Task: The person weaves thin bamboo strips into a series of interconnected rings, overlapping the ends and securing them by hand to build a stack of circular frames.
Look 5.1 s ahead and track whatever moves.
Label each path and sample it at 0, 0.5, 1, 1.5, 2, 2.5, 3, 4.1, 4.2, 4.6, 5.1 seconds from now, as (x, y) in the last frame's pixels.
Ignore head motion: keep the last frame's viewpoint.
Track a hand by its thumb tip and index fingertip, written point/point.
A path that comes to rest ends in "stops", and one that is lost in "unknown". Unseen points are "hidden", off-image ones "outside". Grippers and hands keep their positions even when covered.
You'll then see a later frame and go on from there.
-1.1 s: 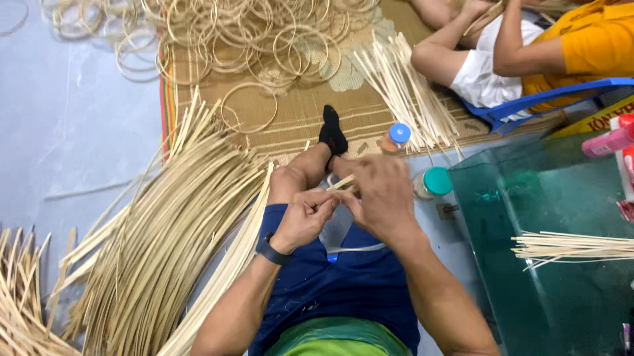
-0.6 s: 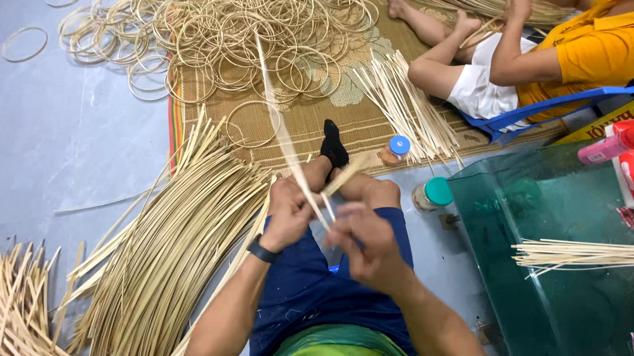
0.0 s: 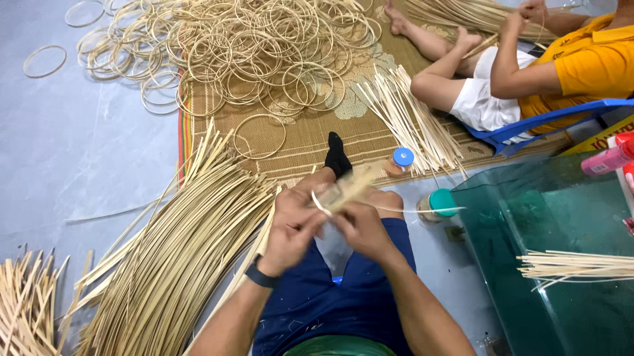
bamboo ring: (349, 190) (334, 174) (337, 191) (344, 184) (327, 186) (330, 213) (324, 229) (306, 295) (306, 295) (304, 289) (337, 211)
thin white binding strip: (367, 205) (321, 268) (349, 172) (278, 266) (293, 193) (342, 206) (328, 216) (263, 237) (250, 244) (249, 243) (301, 197)
left hand: (329, 222)/(337, 223) (311, 212)/(317, 218) (325, 232)/(330, 240) (308, 222)/(316, 227) (317, 231)/(324, 221) (303, 229)/(303, 218) (264, 238)/(278, 238) (289, 231)/(306, 249) (287, 233)/(305, 253) (312, 236)/(307, 254) (293, 182)/(294, 176)
right hand: (330, 216)/(329, 212) (345, 254)/(344, 253) (333, 229)/(330, 229) (344, 229)/(340, 227) (329, 246)/(329, 242) (323, 219)/(315, 219) (296, 239)/(287, 237) (311, 254)/(320, 246) (316, 245)/(319, 243) (317, 247)/(318, 244) (384, 202)/(371, 208)

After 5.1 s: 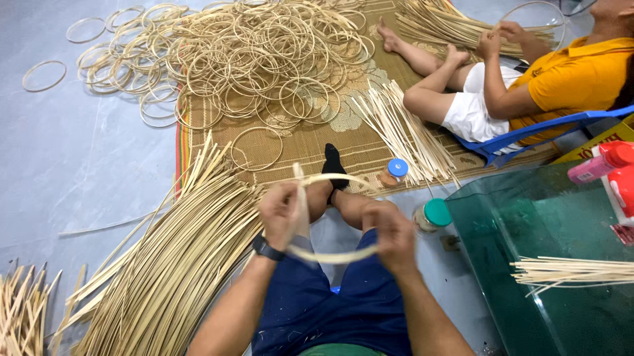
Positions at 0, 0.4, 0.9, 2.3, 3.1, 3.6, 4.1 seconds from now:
bamboo ring: (335, 218) (351, 220) (341, 217) (347, 272) (345, 278) (328, 195) (315, 193)
thin white binding strip: (300, 203) (339, 269) (334, 274) (360, 202) (343, 223) (428, 182) hidden
left hand: (293, 188)/(293, 183) (327, 216)/(334, 206) (324, 203)/(326, 192) (318, 196)/(318, 215) (317, 192)/(319, 224) (257, 175)/(270, 184) (258, 161)/(265, 174)
right hand: (381, 208)/(369, 214) (336, 210)/(337, 232) (336, 273)/(338, 284) (328, 231)/(337, 211) (313, 226)/(331, 226) (399, 179)/(378, 179) (365, 161)/(354, 166)

